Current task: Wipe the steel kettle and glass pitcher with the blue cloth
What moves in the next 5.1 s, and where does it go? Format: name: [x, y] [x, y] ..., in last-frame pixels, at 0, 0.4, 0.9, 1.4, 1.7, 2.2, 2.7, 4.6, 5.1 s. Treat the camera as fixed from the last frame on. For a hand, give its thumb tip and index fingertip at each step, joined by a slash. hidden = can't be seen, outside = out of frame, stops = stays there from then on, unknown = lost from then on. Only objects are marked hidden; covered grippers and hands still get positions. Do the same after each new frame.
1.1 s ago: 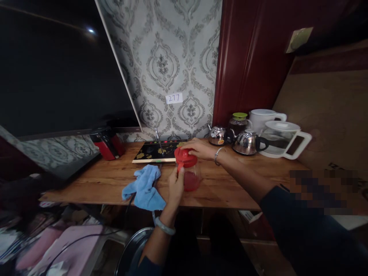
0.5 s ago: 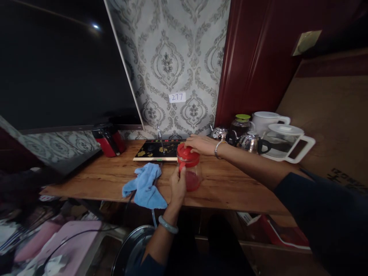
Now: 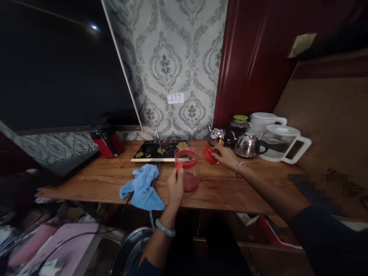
glass pitcher with red handle: [187, 171] [187, 171] [186, 171] [173, 168] [170, 167] stops
red pitcher lid: [210, 156] [217, 175] [221, 178] stops
left hand: [182, 169]/[184, 174] [172, 169]/[175, 173] [176, 169]/[176, 162] unknown
right hand: [212, 153]/[210, 151] [220, 175]/[219, 174] [195, 180]/[197, 165] [184, 167]/[182, 160] [182, 164]/[179, 160] [180, 172]/[178, 162] [183, 170]/[181, 162] [190, 184]/[186, 185] [190, 184]/[186, 184]

